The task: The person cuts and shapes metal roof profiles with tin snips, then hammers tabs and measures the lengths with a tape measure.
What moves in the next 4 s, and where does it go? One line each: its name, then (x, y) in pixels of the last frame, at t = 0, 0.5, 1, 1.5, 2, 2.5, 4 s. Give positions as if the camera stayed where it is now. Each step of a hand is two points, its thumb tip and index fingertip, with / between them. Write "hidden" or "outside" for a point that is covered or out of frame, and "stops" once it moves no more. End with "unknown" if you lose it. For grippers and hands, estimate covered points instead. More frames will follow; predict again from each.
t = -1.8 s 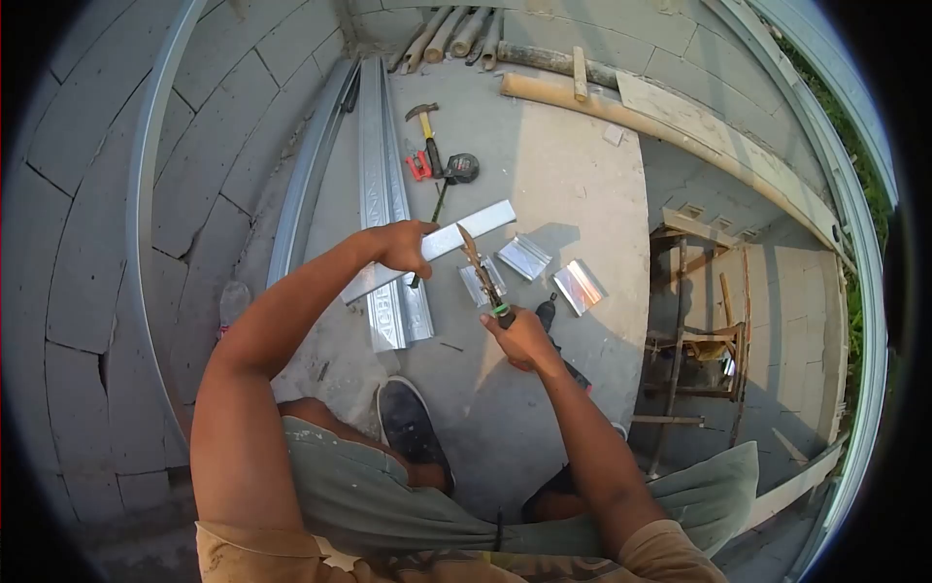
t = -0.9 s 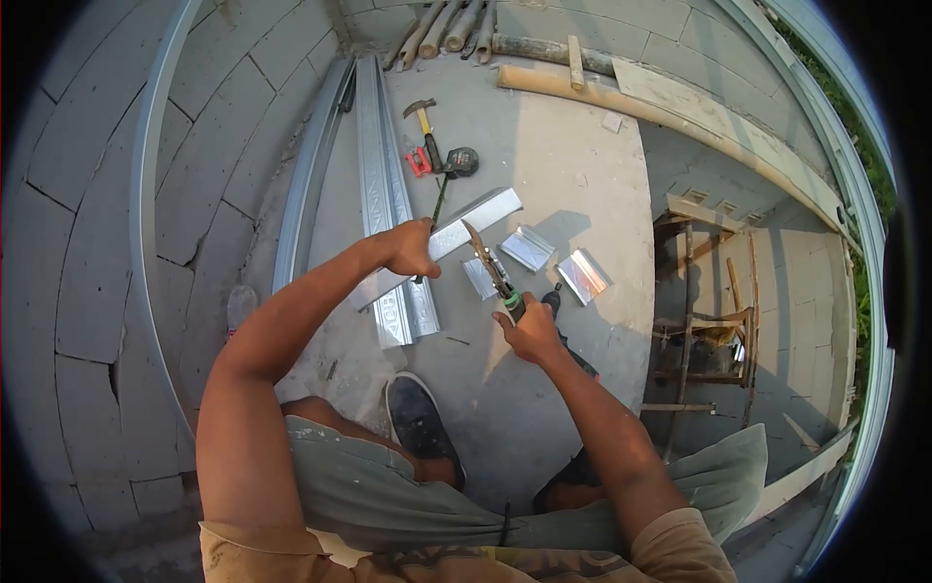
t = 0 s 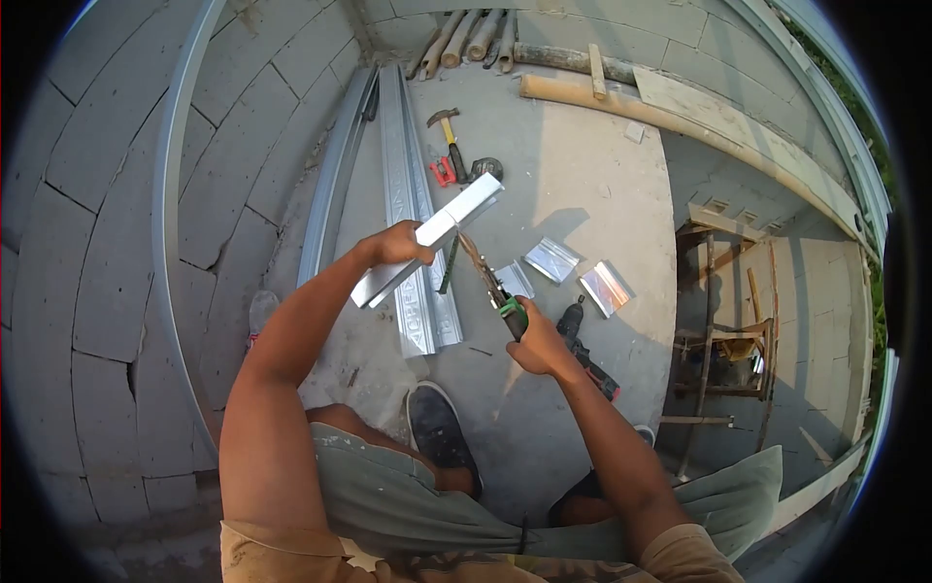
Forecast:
green-handled tin snips: (497, 291) (485, 294) (491, 291) (498, 291) (498, 289) (499, 291) (525, 265)
medium-length silver metal channel: (430, 239) (423, 237) (436, 246) (441, 247) (438, 248) (439, 249) (455, 229)
left hand: (425, 258)/(423, 237) (418, 265)/(423, 238) (436, 270)/(447, 249) (442, 273)/(446, 245) (440, 273)/(441, 244) (440, 274)/(439, 242) (452, 264)/(463, 245)
right hand: (518, 345)/(522, 299) (498, 345)/(511, 307) (507, 337)/(516, 314) (515, 337)/(524, 310) (517, 338)/(525, 313) (517, 337)/(524, 318) (541, 306)/(548, 303)

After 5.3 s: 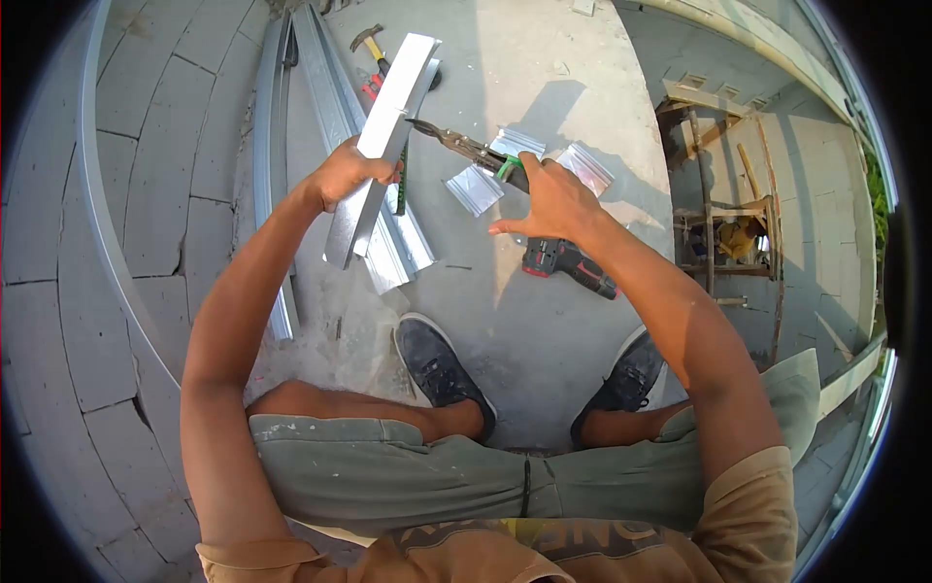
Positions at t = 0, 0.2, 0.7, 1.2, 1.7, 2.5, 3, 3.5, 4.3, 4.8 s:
green-handled tin snips: (485, 157) (498, 155) (510, 167) (471, 194) (472, 168) (460, 216) (489, 287) (491, 304) stops
medium-length silver metal channel: (380, 146) (394, 148) (413, 149) (387, 172) (402, 158) (330, 159) (356, 229) (388, 242) (411, 231) (393, 191)
left hand: (388, 176)/(400, 159) (398, 180)/(406, 165) (417, 185)/(417, 152) (391, 204)/(404, 187) (403, 196)/(414, 177) (339, 194)/(346, 169) (362, 256)/(342, 213) (388, 245)/(386, 216) (358, 247)/(361, 247) (347, 216)/(336, 215)
right hand: (500, 222)/(536, 171) (523, 206)/(549, 167) (532, 201)/(550, 182) (488, 226)/(517, 236) (534, 222)/(541, 218) (488, 256)/(508, 265) (509, 319)/(522, 289) (437, 227)/(461, 215) (466, 191)/(476, 185) (442, 164)/(474, 142)

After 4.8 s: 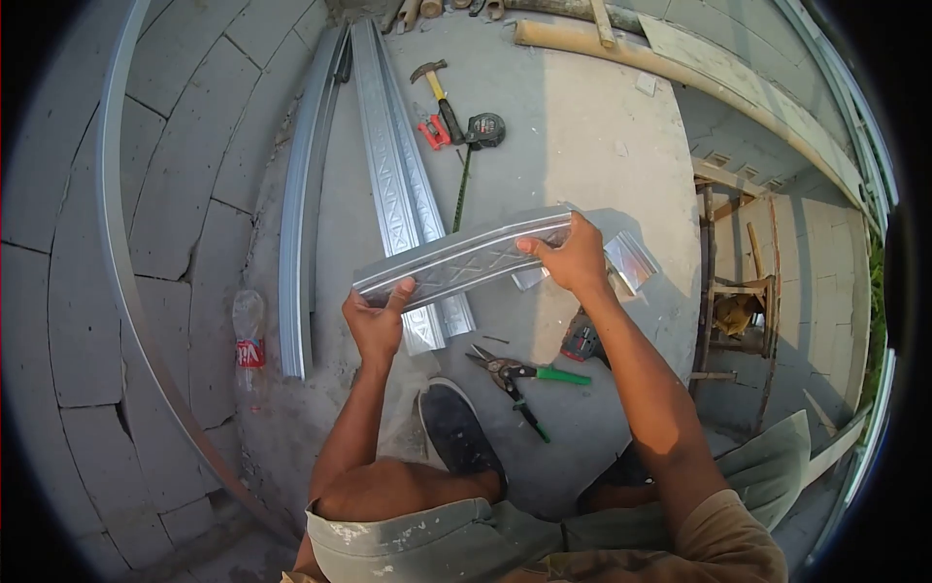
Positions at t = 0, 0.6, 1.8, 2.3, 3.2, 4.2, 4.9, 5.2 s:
medium-length silver metal channel: (463, 262) (516, 219) (490, 481) outside (393, 549) (339, 468) outside (453, 564)
left hand: (410, 280)/(394, 274) (522, 315)/(490, 270) (335, 514)/(165, 130) outside/(318, 527) (309, 556)/(219, 467) (323, 474)/(310, 429) outside/(363, 580) outside/(400, 518)
right hand: (520, 245)/(551, 225) (624, 137)/(656, 120) (739, 466)/(814, 227) (605, 571)/(530, 525) (574, 546)/(476, 506) (509, 545)/(451, 450) (641, 549)/(635, 557) (589, 576)/(549, 518)

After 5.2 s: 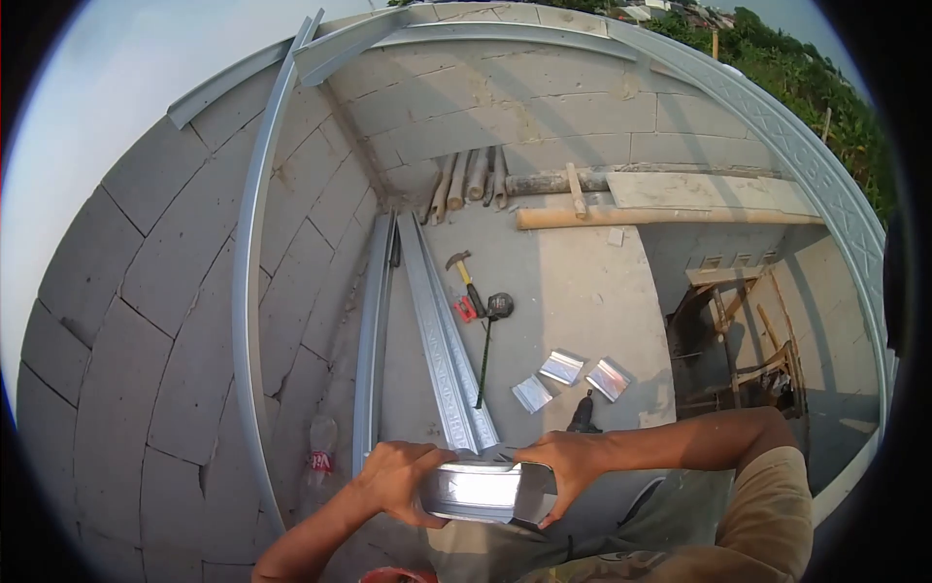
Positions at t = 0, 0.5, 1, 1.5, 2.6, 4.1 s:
medium-length silver metal channel: (470, 491) (447, 498) (441, 486) (456, 486) (444, 504) (481, 456)
left hand: (440, 513)/(450, 460) (418, 515)/(430, 464) (425, 516)/(415, 462) (437, 519)/(424, 468) (429, 528)/(415, 472) (457, 494)/(449, 409)
right hand: (545, 514)/(513, 471) (517, 529)/(489, 480) (512, 510)/(468, 455) (547, 499)/(513, 447) (507, 516)/(473, 473) (584, 473)/(544, 395)

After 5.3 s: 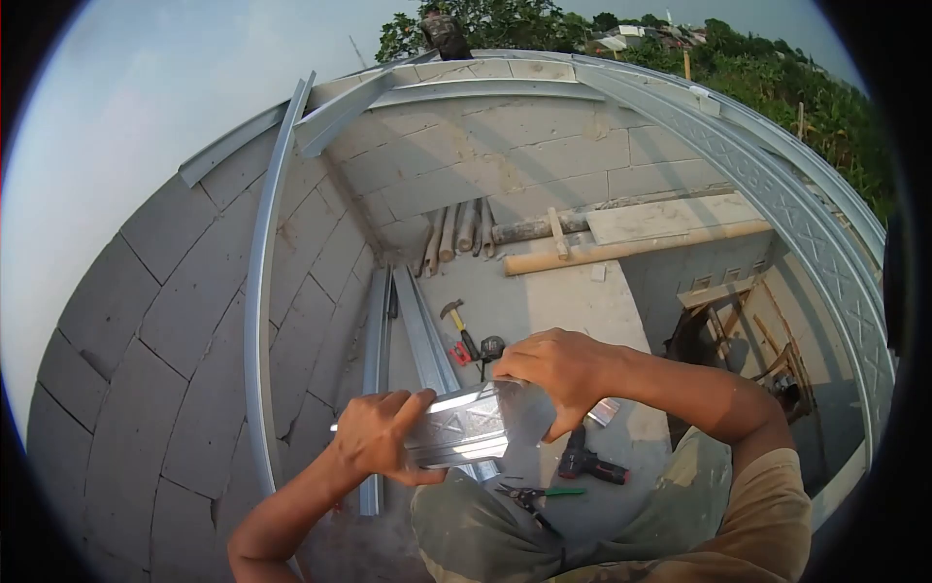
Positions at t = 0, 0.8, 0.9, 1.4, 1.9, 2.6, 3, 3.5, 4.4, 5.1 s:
green-handled tin snips: (530, 500) (530, 500) (530, 500) (530, 500) (530, 500) (530, 500) (530, 500) (561, 513) (534, 500) (531, 499)
medium-length silver metal channel: (451, 429) (466, 427) (468, 420) (461, 439) (432, 379) (452, 458) (460, 463) (456, 447) (464, 457) (465, 457)
short silver metal channel offcut: hidden hidden hidden hidden (524, 326) (540, 439) (523, 419) stops
left hand: (442, 463)/(424, 399) (461, 487)/(440, 401) (465, 486)/(441, 392) (457, 485)/(444, 407) (438, 421)/(404, 360) (469, 471)/(439, 462) (475, 469)/(449, 466) (468, 459)/(440, 441) (456, 486)/(446, 462) (456, 486)/(446, 464)
right hand: (544, 434)/(502, 376) (534, 460)/(494, 372) (528, 460)/(483, 364) (537, 471)/(491, 397) (524, 389)/(514, 305) (519, 447)/(549, 427) (510, 431)/(529, 391) (531, 537)/(544, 487) (502, 501)/(509, 490) (497, 500)/(506, 494)

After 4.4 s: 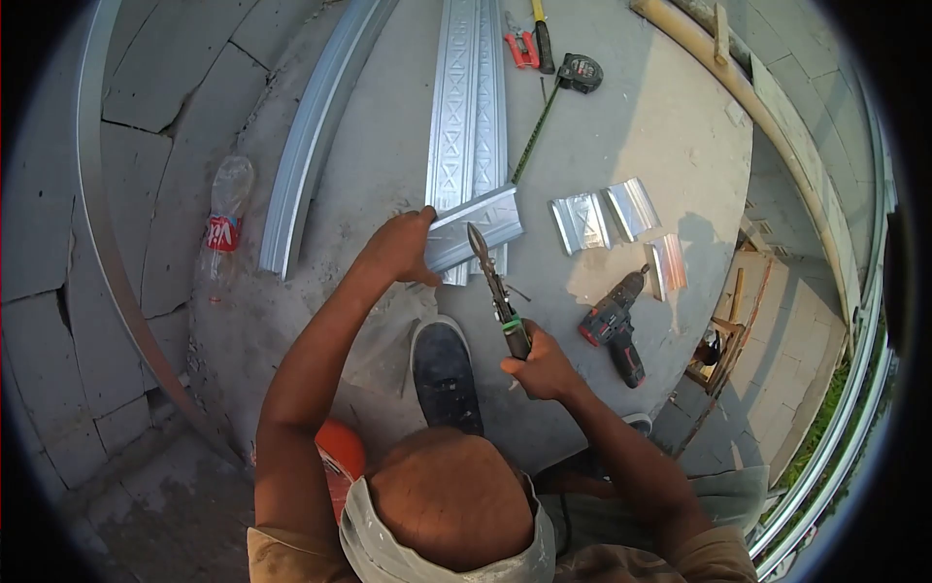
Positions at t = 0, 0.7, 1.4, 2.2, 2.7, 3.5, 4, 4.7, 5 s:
green-handled tin snips: (504, 309) (500, 304) (508, 310) (501, 336) (493, 349) (526, 295) (530, 311) (502, 345) (500, 343)
medium-length silver metal channel: (465, 232) (467, 233) (475, 239) (438, 283) (435, 289) (452, 238) (460, 250) (438, 286) (443, 276)
left hand: (431, 281)/(428, 224) (433, 283)/(428, 229) (454, 291)/(440, 230) (416, 335)/(424, 317) (411, 349)/(427, 320) (440, 310)/(444, 250) (458, 319)/(431, 256) (427, 343)/(433, 307) (425, 339)/(420, 293)
right hand: (504, 360)/(515, 331) (499, 358)/(507, 337) (508, 355)/(520, 335) (520, 388)/(515, 349) (512, 394)/(506, 356) (542, 320)/(550, 288) (553, 327)/(557, 311) (526, 388)/(519, 343) (519, 376)/(517, 345)

